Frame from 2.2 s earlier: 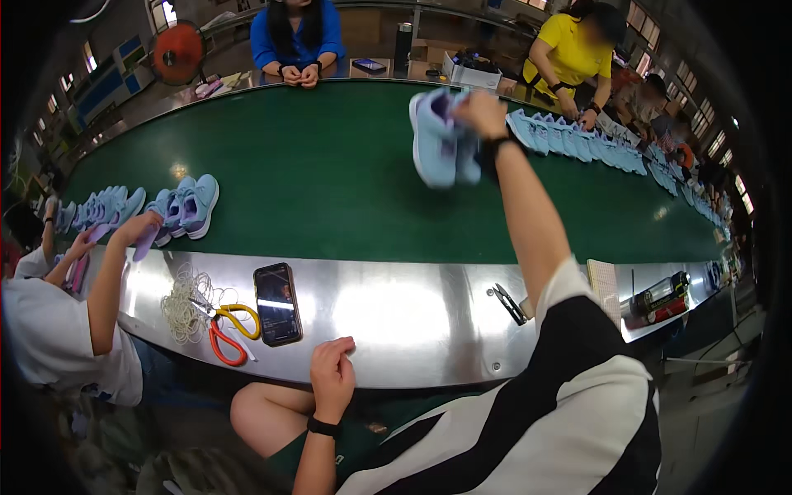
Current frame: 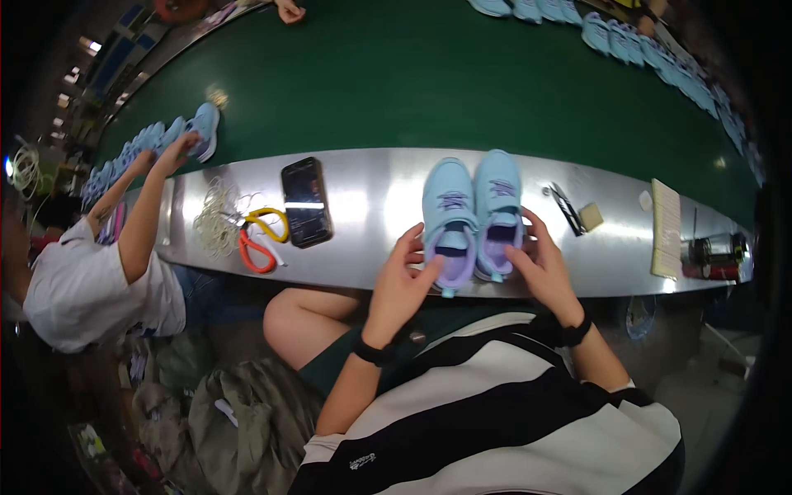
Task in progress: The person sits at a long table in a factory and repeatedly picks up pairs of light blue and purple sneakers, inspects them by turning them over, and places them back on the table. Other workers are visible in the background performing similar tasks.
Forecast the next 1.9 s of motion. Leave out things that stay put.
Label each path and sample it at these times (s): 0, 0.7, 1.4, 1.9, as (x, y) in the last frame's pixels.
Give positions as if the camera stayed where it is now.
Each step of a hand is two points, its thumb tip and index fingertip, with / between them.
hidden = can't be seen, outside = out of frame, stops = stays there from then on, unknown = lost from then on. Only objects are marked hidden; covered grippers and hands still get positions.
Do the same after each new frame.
light blue and purple sneaker: (449, 223) (424, 212) (421, 207) (416, 211)
light blue and purple sneaker: (497, 213) (501, 213) (486, 202) (467, 210)
left hand: (440, 261)/(419, 227) (411, 269)/(401, 229) (382, 219)/(406, 203) (388, 233)/(391, 204)
right hand: (506, 252)/(518, 212) (516, 256)/(529, 207) (522, 192)/(481, 184) (509, 221)/(505, 184)

